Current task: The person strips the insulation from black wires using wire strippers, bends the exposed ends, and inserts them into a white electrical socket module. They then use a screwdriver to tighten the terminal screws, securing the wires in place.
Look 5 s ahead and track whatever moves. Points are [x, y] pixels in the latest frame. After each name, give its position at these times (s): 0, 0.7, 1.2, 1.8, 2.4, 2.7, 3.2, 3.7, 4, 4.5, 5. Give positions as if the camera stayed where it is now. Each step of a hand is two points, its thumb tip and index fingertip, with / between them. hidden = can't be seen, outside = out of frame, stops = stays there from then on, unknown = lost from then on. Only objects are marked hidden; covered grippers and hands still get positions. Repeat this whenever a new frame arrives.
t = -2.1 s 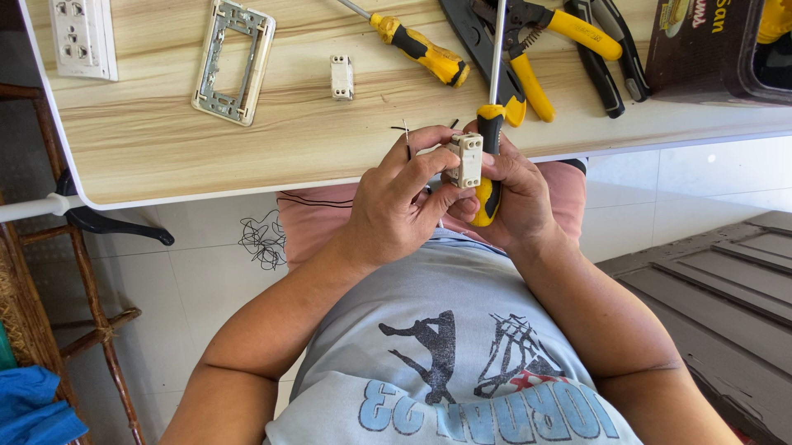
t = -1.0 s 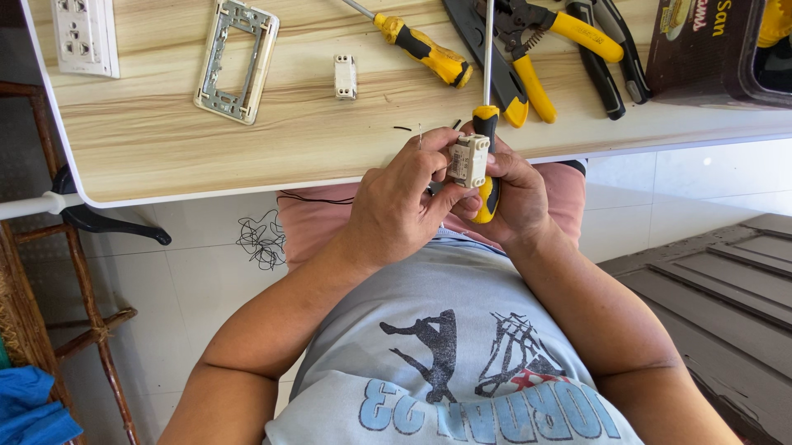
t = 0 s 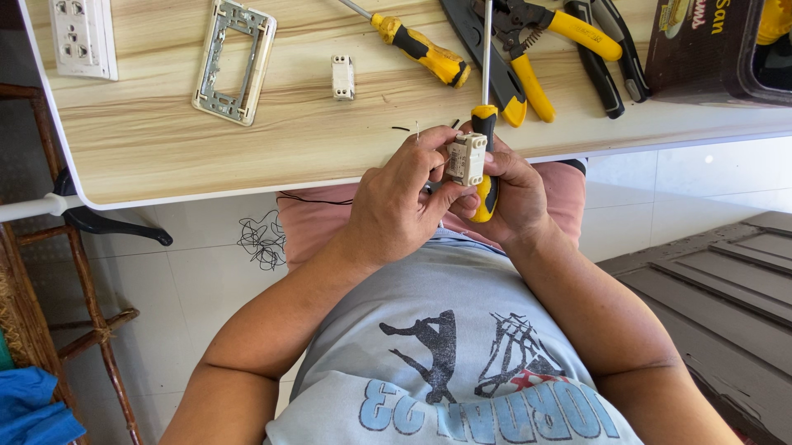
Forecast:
white socket module: [343, 77] [343, 77] [343, 77] [343, 77] [343, 77] [343, 77] [343, 77] [343, 77] [343, 77] [348, 79] [447, 142]
thin black wire: [417, 138] [417, 138] [417, 138] [415, 137] [415, 136] [414, 135] [415, 136] hidden hidden hidden [396, 138]
left hand: [467, 188]/[438, 166] [468, 187]/[437, 167] [468, 187]/[437, 167] [465, 186]/[436, 164] [467, 185]/[437, 163] [466, 185]/[441, 157] [466, 186]/[443, 154] [451, 200]/[420, 122] [371, 107]/[317, 76] [361, 94]/[326, 90] [446, 161]/[419, 162]

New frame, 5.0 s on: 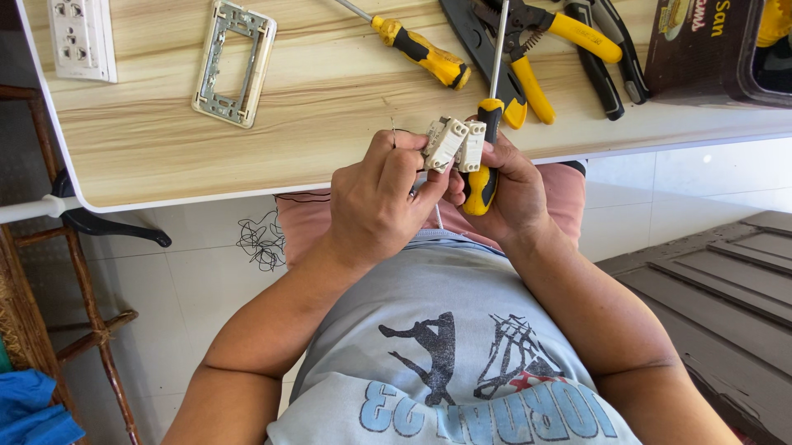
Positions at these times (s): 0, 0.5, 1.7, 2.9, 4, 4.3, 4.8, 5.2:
white socket module: [445, 143] [451, 143] [450, 165] [448, 151] [444, 153] [435, 149] [354, 101] [354, 88]
thin black wire: [395, 140] [405, 141] [421, 122] [394, 133] [392, 134] [386, 126] [309, 93] [308, 85]
left hand: [445, 163]/[418, 163] [456, 171]/[429, 156] [443, 168]/[442, 140] [432, 138]/[403, 137] [431, 136]/[401, 136] [419, 138]/[393, 134] [338, 98]/[320, 87] [339, 90]/[318, 81]
right hand: [489, 146]/[463, 140] [485, 142]/[464, 129] [496, 149]/[477, 129] [500, 145]/[476, 130] [499, 151]/[478, 126] [494, 146]/[472, 130] [486, 142]/[461, 134] [483, 141]/[460, 132]

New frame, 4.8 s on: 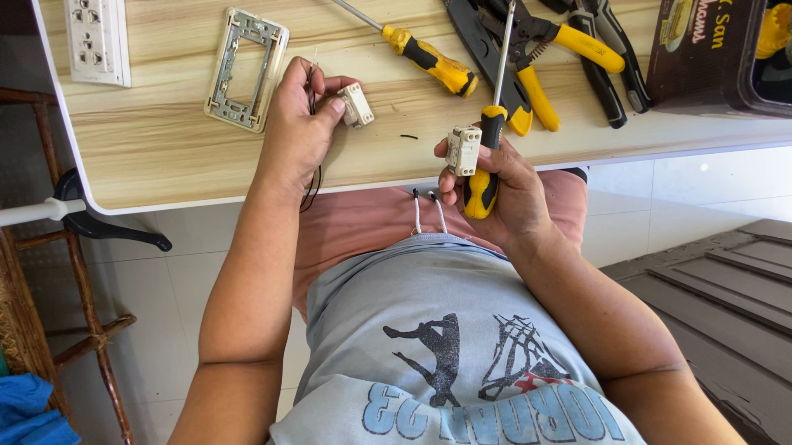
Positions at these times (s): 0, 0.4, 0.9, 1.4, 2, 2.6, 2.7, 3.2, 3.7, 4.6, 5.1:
white socket module: [464, 151] [462, 148] [466, 133] [470, 112] [469, 113] [465, 108] [464, 110] [465, 103] [455, 122] [433, 132] [460, 100]
white socket module: [355, 105] [355, 92] [356, 94] [365, 88] stops
yellow and black screwdriver: [494, 116] [492, 115] [496, 100] [496, 73] [490, 76] [492, 77] [495, 77] [493, 72] [504, 77] [505, 97] [511, 71]
left hand: [339, 102]/[321, 91] [340, 94]/[320, 85] [375, 114]/[331, 95] [373, 110]/[329, 97] [359, 98]/[328, 100] [354, 95]/[328, 103] [355, 94]/[328, 102] [357, 92]/[332, 103] stops
right hand: [484, 146]/[461, 138] [481, 145]/[459, 136] [485, 131]/[464, 120] [492, 105]/[471, 97] [490, 110]/[470, 97] [487, 109]/[459, 98] [486, 108]/[458, 101] [492, 97]/[463, 92] [472, 134]/[482, 107] [434, 152]/[465, 120] [483, 102]/[478, 100]

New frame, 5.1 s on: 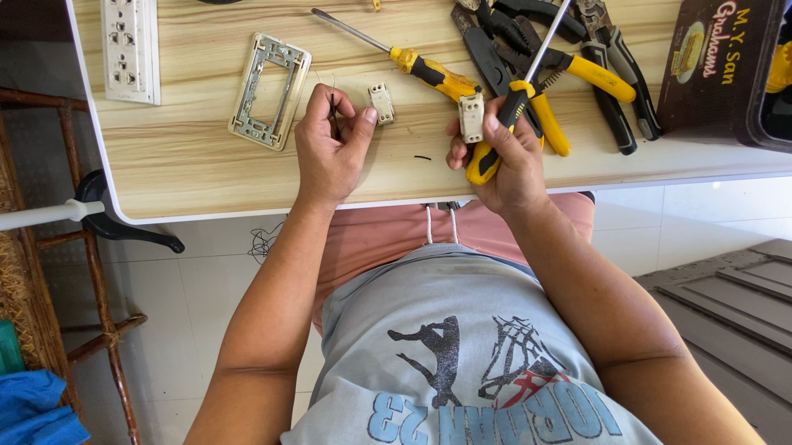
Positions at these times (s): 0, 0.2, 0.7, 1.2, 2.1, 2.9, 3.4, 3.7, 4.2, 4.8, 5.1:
left hand: [371, 109]/[350, 118] [372, 109]/[351, 119] [372, 110]/[351, 120] [371, 108]/[349, 118] [360, 102]/[347, 110] stops
right hand: [493, 120]/[488, 117] [503, 112]/[485, 114] [505, 111]/[488, 115] [500, 113]/[486, 115] [498, 110]/[486, 110] [501, 113]/[479, 99] [502, 113]/[479, 101] [500, 114]/[481, 99] stops

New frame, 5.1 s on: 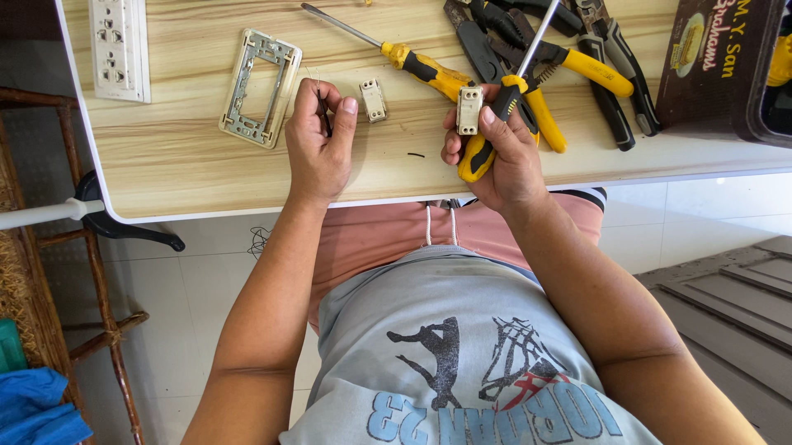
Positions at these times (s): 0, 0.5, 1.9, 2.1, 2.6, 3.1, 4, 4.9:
white socket module: [469, 110] [469, 111] [471, 110] [470, 112] [471, 110] [469, 107] [451, 131] [392, 124]
yellow and black screwdriver: [514, 87] [513, 87] [511, 89] [512, 89] [513, 87] [513, 84] [480, 97] [520, 153]
thin black wire: [324, 115] [324, 116] [323, 117] [320, 112] [312, 103] [311, 107] [389, 133] [365, 194]
left hand: [353, 97]/[340, 108] [352, 98]/[339, 108] [349, 98]/[342, 109] [339, 95]/[343, 109] [320, 94]/[336, 98] [328, 96]/[315, 63] [450, 161]/[409, 76] [375, 126]/[402, 107]
right hand: [490, 113]/[480, 91] [489, 112]/[479, 92] [492, 112]/[478, 95] [492, 112]/[478, 96] [492, 111]/[478, 95] [489, 108]/[478, 89] [473, 122]/[454, 112] [556, 184]/[556, 152]

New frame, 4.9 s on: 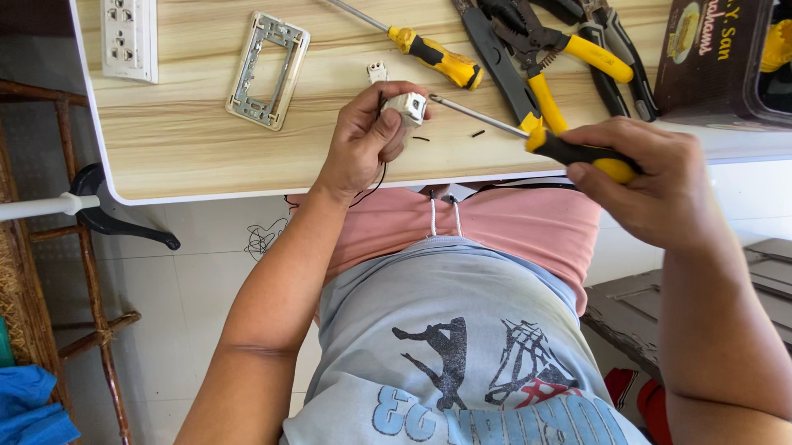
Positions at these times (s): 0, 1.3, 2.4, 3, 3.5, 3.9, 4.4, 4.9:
white socket module: [407, 109] [436, 133] [441, 126] [429, 116] [440, 116] [444, 122] [491, 117] [505, 148]
yellow and black screwdriver: [536, 138] [550, 173] [559, 161] [566, 123] [448, 87] [435, 83] stops
thin black wire: [379, 179] hidden hidden [399, 121] [406, 121] [404, 121] [418, 138] [461, 178]
left hand: [390, 110]/[418, 93] [441, 142]/[453, 119] [444, 135]/[452, 113] [437, 132]/[400, 54] [447, 134]/[404, 49] [453, 137]/[417, 46] [430, 154]/[419, 79] [467, 198]/[484, 91]
right hand: [571, 170]/[571, 138] [595, 174]/[569, 184] [585, 188]/[604, 156] [578, 161]/[587, 130] [469, 125]/[472, 84] [447, 136]/[453, 108] [498, 133]/[488, 92] [474, 167]/[492, 133]

